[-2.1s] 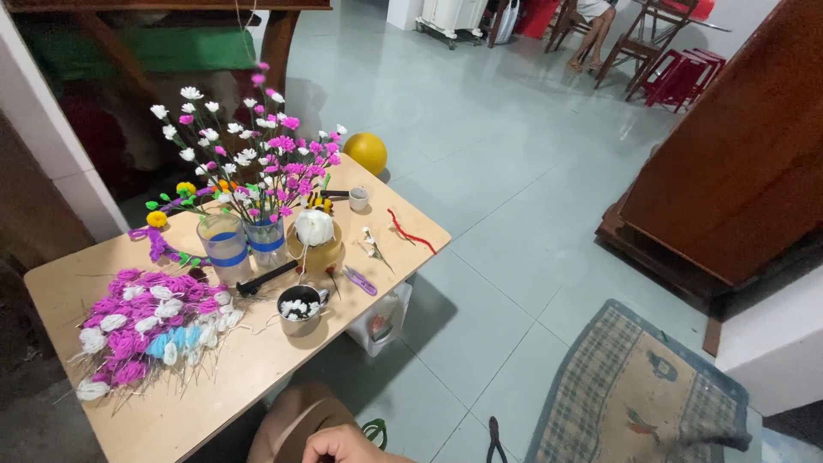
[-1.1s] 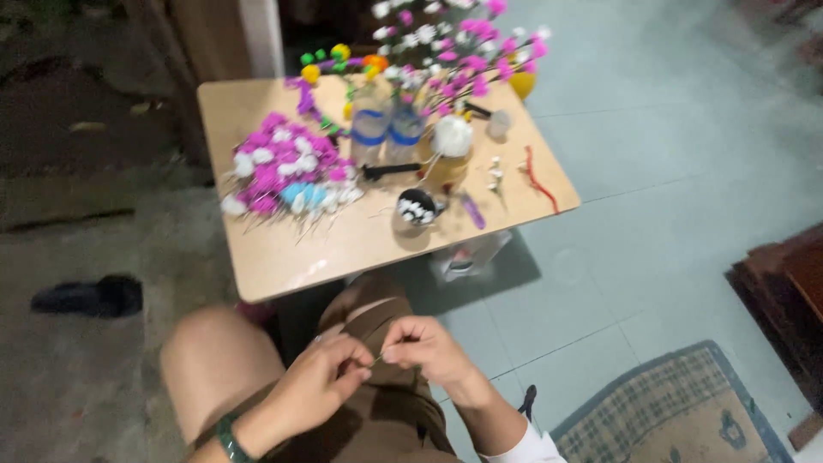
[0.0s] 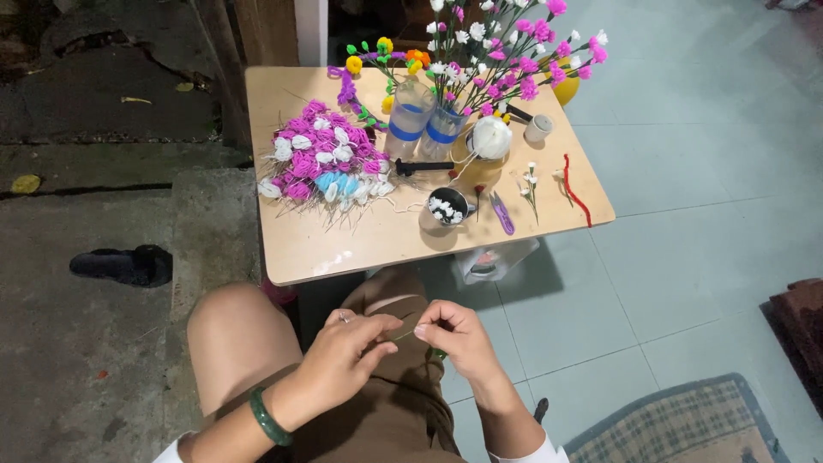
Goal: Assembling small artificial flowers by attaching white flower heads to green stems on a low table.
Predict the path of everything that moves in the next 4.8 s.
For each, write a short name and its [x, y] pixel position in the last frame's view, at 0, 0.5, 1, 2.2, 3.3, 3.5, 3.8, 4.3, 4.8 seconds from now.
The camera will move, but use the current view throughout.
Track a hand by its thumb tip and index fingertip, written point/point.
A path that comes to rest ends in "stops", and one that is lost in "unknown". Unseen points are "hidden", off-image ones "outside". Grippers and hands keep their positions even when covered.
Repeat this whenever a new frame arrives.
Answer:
green floral tape strip: [440, 354] [435, 356] [439, 357] hidden hidden hidden hidden [431, 332] [429, 363]
left hand: [389, 350]/[398, 329] [387, 349]/[403, 320] [383, 345]/[395, 327] [406, 350]/[409, 335] [405, 361]/[402, 325] [394, 349]/[396, 340] [391, 349]/[393, 347] [390, 342]/[393, 346] [386, 351]/[390, 356]

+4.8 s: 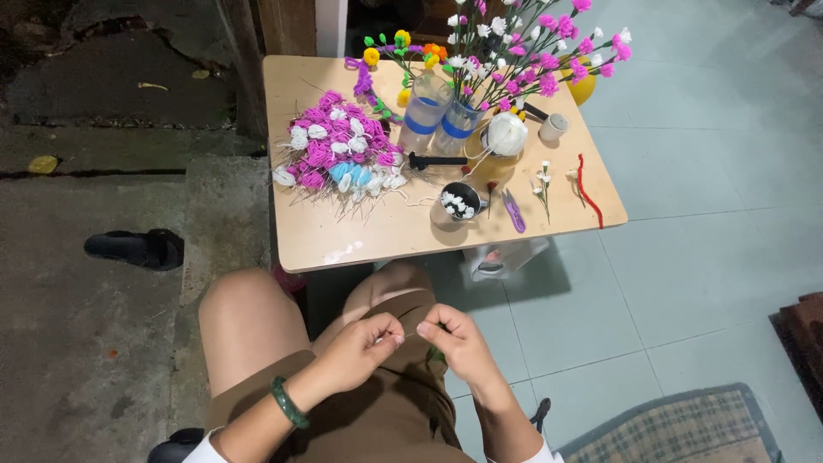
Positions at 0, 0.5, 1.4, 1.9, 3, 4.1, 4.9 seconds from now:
white flower on wire stem: [395, 340] [398, 324] [396, 325] [382, 309] [554, 248] [497, 214] [497, 214]
green floral tape strip: [436, 354] [438, 347] [437, 344] hidden [501, 339] [428, 308] [397, 340]
left hand: [394, 340]/[398, 345] [399, 315]/[408, 322] [394, 305]/[406, 310] [369, 281]/[370, 274] [317, 313]/[314, 298] [393, 333]/[393, 306] [386, 340]/[378, 340]
right hand: [424, 328]/[428, 336] [434, 311]/[431, 301] [436, 303]/[435, 277] [404, 336]/[403, 332] [570, 279]/[559, 272] [411, 375]/[463, 279] [405, 340]/[403, 340]

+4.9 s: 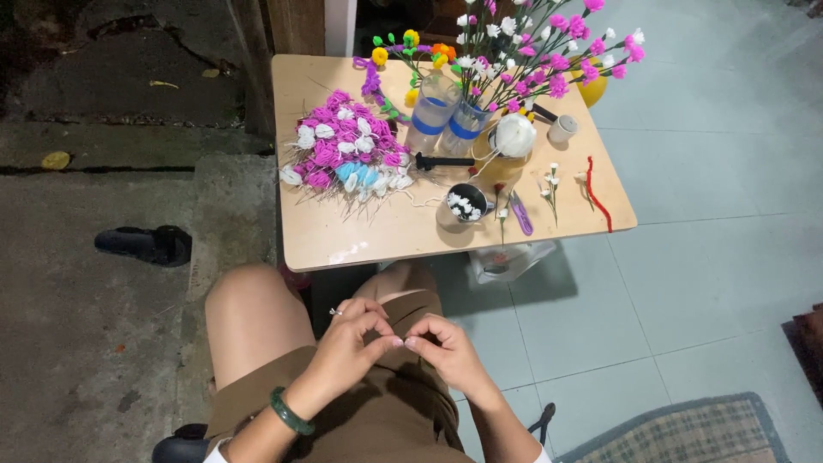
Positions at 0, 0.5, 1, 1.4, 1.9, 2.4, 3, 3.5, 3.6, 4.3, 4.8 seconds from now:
white flower on wire stem: hidden hidden hidden hidden [427, 321] [425, 332] [410, 340] [425, 328] [425, 328] [415, 315] [421, 323]
green floral tape strip: [404, 342] [415, 342] [425, 342] [438, 340] [457, 337] [449, 340] [438, 344] [446, 331] [447, 330] [436, 346] [429, 357]
left hand: [393, 342]/[385, 342] [350, 203]/[343, 200] [381, 190]/[373, 185] [379, 188]/[377, 187] [416, 333]/[417, 333] [423, 350]/[423, 307] [429, 344]/[434, 328] [421, 339]/[423, 327] [420, 338]/[423, 325] [408, 325]/[420, 317] [414, 334]/[428, 312]
right hand: [412, 343]/[410, 343] [422, 344]/[420, 346] [427, 342]/[425, 344] [429, 341]/[427, 342] [461, 320]/[454, 320] [464, 339]/[458, 337] [447, 345]/[442, 344] [455, 330]/[451, 330] [456, 329]/[452, 328] [426, 332]/[422, 326] [428, 328]/[422, 325]

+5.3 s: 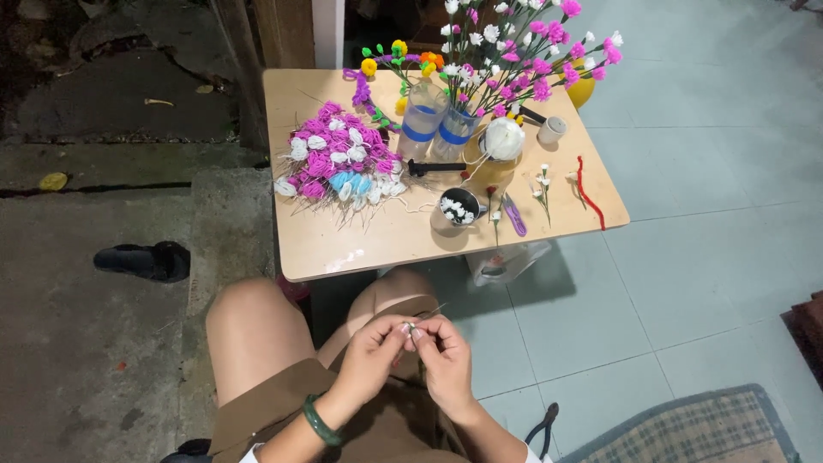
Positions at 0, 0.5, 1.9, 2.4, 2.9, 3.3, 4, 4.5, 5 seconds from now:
white flower on wire stem: [410, 329] [411, 329] [417, 319] [401, 326] [430, 329] [460, 308] [436, 334] [447, 323] [442, 337]
green floral tape strip: [419, 346] [414, 331] hidden [412, 326] [436, 329] [471, 325] [443, 334] stops
left hand: [402, 334]/[415, 319] [404, 337]/[411, 326] [406, 340]/[408, 314] [393, 337]/[397, 328] [420, 337]/[425, 333] [437, 331]/[449, 300] [432, 337]/[436, 345] [439, 341]/[442, 326] [433, 339]/[434, 343]
right hand: [417, 336]/[413, 333] [419, 338]/[414, 333] [419, 330]/[417, 329] [418, 332]/[414, 324] [442, 336]/[440, 333] [454, 320]/[454, 317] [447, 338]/[446, 331] [450, 330]/[449, 331] [450, 342]/[449, 334]

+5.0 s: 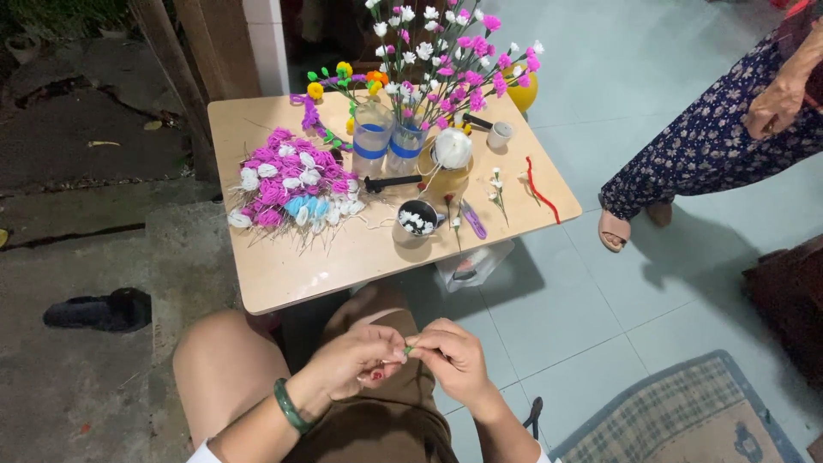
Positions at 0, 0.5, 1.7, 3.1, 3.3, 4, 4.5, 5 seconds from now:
white flower on wire stem: [404, 350] [400, 344] [392, 361] [398, 357] [386, 368] [388, 362] [385, 356] [384, 356]
green floral tape strip: [409, 350] [421, 352] [420, 357] [426, 352] [421, 356] [416, 354] stops
left hand: [396, 353]/[397, 356] [393, 354]/[392, 348] [402, 384]/[390, 352] [389, 370]/[386, 377] [401, 379]/[386, 370] [381, 371]/[378, 377] [369, 366]/[369, 365] [367, 367]/[367, 362]
right hand: [413, 354]/[410, 346] [405, 352]/[403, 352] [407, 361]/[407, 357] [408, 362]/[407, 359] [407, 362]/[408, 363] [400, 361]/[400, 360] [399, 362]/[397, 358] [395, 357]/[398, 356]

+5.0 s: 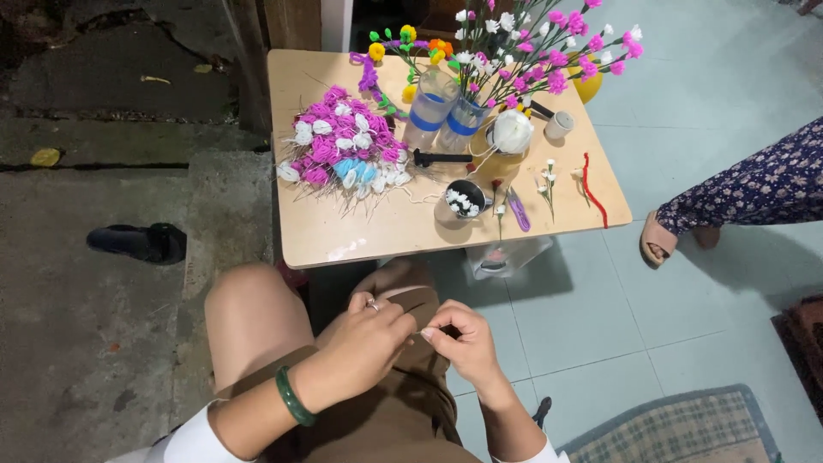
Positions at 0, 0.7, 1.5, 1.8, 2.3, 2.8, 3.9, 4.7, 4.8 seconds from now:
white flower on wire stem: [418, 333] [411, 335] [412, 326] [414, 326] [411, 320] [415, 322] [409, 335] [400, 313] [388, 316]
green floral tape strip: [449, 332] [446, 334] [447, 325] [449, 328] [449, 340] [450, 342] [456, 338] [454, 354] [450, 368]
left hand: [402, 341]/[403, 336] [392, 341]/[393, 341] [403, 338]/[399, 318] [380, 337]/[392, 332] [382, 332]/[389, 321] [387, 335]/[400, 321] [408, 335]/[408, 342] [403, 310]/[406, 317] [391, 282]/[397, 284]
right hand: [428, 335]/[431, 335] [426, 341]/[429, 338] [430, 327]/[430, 331] [429, 330]/[428, 330] [438, 320]/[437, 326] [434, 322]/[434, 328] [457, 321]/[447, 315] [450, 331]/[442, 300] [431, 336]/[423, 313]

